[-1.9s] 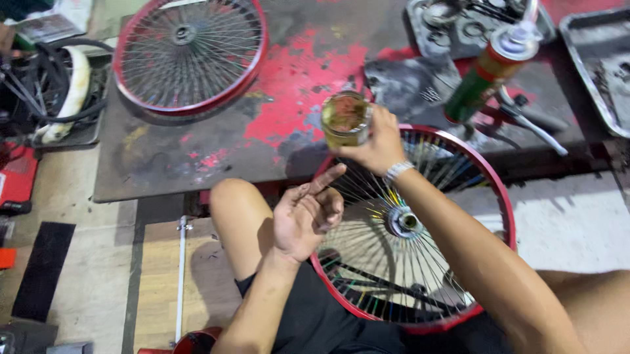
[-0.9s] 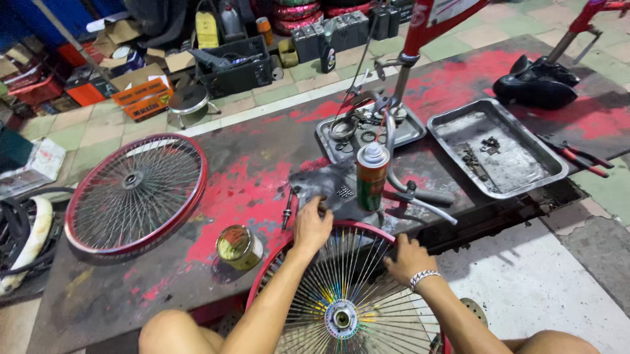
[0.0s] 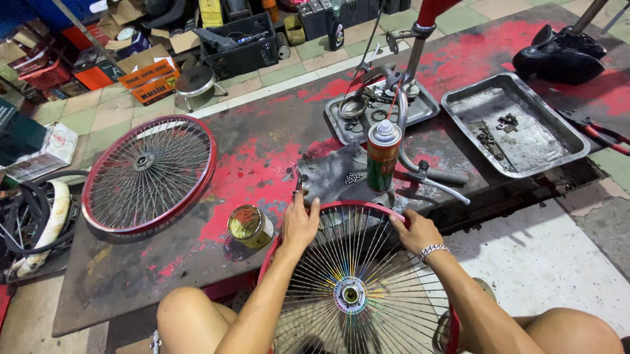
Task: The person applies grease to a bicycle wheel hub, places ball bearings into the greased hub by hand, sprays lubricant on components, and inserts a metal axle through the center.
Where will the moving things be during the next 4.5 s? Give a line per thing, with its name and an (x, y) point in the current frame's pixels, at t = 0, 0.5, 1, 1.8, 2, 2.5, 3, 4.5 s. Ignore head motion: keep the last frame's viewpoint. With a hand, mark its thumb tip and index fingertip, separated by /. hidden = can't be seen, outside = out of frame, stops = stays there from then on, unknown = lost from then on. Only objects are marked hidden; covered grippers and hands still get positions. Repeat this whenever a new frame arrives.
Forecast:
red-rimmed spoked bicycle wheel: (349, 295) (344, 286) (349, 283) (345, 270) (344, 269) (344, 270) (345, 269) (350, 278)
left hand: (317, 201)/(305, 190) (339, 180)/(340, 168) (341, 180)/(343, 168) (339, 286)/(356, 270) (335, 291)/(355, 275) (330, 294)/(351, 276) (336, 287)/(357, 273) (345, 183)/(343, 175)
right hand: (392, 216)/(405, 222) (379, 220)/(396, 202) (375, 218)/(386, 198) (365, 230)/(371, 213) stops

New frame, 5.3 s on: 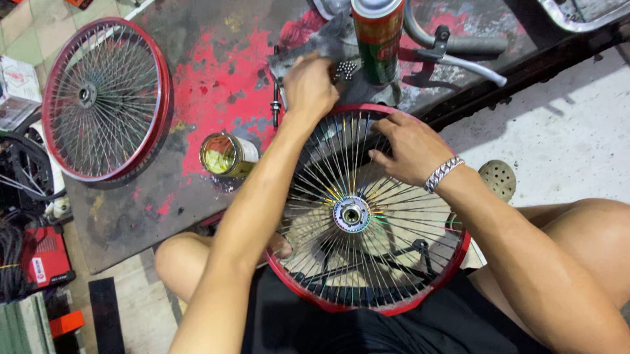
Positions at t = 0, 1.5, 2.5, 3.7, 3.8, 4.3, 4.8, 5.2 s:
red-rimmed spoked bicycle wheel: (351, 214) (348, 211) (346, 208) (405, 237) (397, 228) (363, 205) (357, 207) (352, 211)
left hand: (341, 87)/(332, 74) (347, 223)/(343, 214) (300, 208)/(299, 201) (301, 240)/(293, 217) (298, 236)/(290, 216) (302, 216)/(301, 202) (336, 82)/(335, 75) (343, 74)/(341, 71)
right hand: (370, 155)/(377, 126) (375, 162)/(378, 132) (381, 188)/(387, 162) (436, 208)/(433, 202) (427, 208)/(424, 198) (395, 192)/(387, 170) (394, 177)/(388, 154) (391, 175)/(383, 151)

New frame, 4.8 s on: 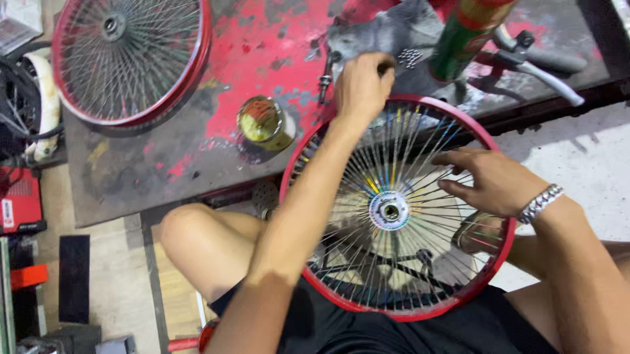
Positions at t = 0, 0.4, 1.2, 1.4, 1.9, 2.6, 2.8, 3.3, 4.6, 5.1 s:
left hand: (391, 70)/(390, 61) (391, 62)/(388, 58) (387, 223)/(385, 214) (382, 230)/(382, 218) (390, 227)/(387, 212) (385, 62)/(384, 58) (391, 67)/(386, 57) (387, 224)/(383, 215) (387, 229)/(388, 216) (392, 231)/(391, 215)
right hand: (440, 186)/(434, 159) (438, 184)/(430, 155) (439, 197)/(433, 158) (442, 198)/(435, 157) (442, 199)/(434, 157) (441, 197)/(435, 160) (440, 195)/(433, 158) (440, 198)/(433, 160) (441, 204)/(431, 161) (442, 203)/(431, 165)

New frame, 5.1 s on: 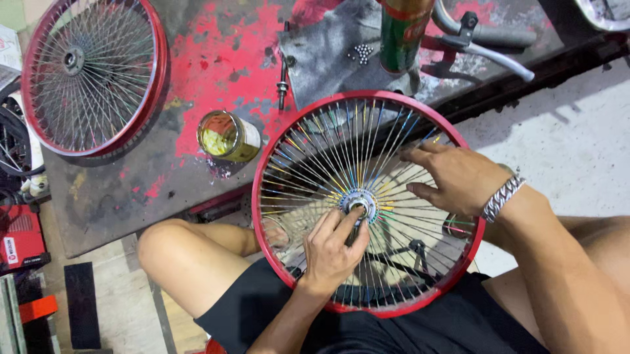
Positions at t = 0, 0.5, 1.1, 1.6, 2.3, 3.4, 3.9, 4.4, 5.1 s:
red-rimmed spoked bicycle wheel: (358, 207) (377, 210) (374, 203) (365, 205) (364, 205) (370, 215) (368, 211) (368, 209) (372, 214)
left hand: (364, 223)/(361, 207) (366, 69)/(365, 62) (367, 65)/(356, 49) (363, 212)/(360, 204) (360, 205)/(358, 192) (355, 60)/(352, 60) (358, 200)/(353, 191) (362, 211)/(358, 205) (358, 115)/(351, 112)
right hand: (411, 191)/(399, 155) (407, 175)/(400, 152) (405, 165)/(400, 153) (395, 179)/(388, 153) (401, 178)/(391, 151) (404, 176)/(400, 152) (406, 178)/(397, 150) (404, 180)/(396, 150) (409, 183)/(400, 155)

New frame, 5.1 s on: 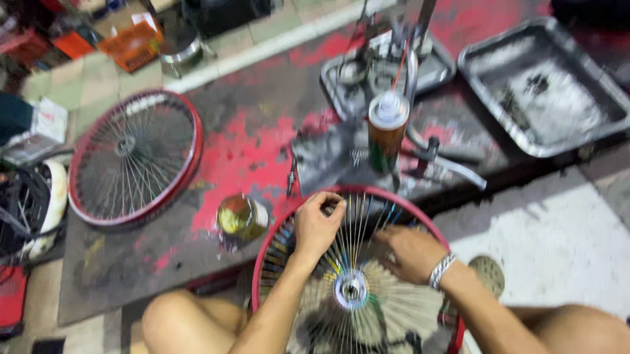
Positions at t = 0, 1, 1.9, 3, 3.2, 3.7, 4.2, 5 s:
left hand: (342, 203)/(337, 201) (338, 239)/(334, 233) (338, 289)/(335, 283) (335, 224)/(331, 221) (343, 182)/(341, 171) (353, 162)/(350, 165) (349, 211)/(346, 203) (334, 304)/(338, 292)

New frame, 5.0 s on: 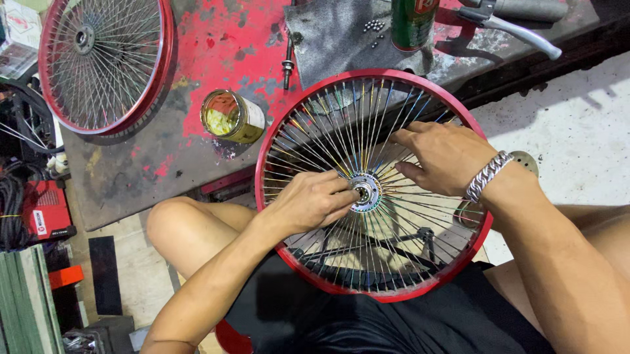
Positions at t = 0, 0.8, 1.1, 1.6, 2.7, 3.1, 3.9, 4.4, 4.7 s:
open tin of yellow grease: (231, 117) (231, 117) (231, 117) (231, 117) (286, 140) (408, 127) (429, 112) (411, 146) (398, 158)
left hand: (351, 208)/(355, 195) (347, 216)/(354, 197) (323, 191)/(322, 171) (333, 202)/(336, 184) (316, 160)/(228, 110) (355, 200)/(334, 151) (360, 217)/(360, 184) (365, 217)/(373, 162) (363, 189)/(382, 133)
right hand: (402, 169)/(396, 137) (406, 169)/(396, 138) (407, 171)/(397, 140) (409, 177)/(405, 142) (382, 169)/(382, 109) (391, 173)/(426, 83) (404, 159)/(446, 70) (402, 171)/(428, 100) (400, 177)/(410, 116)

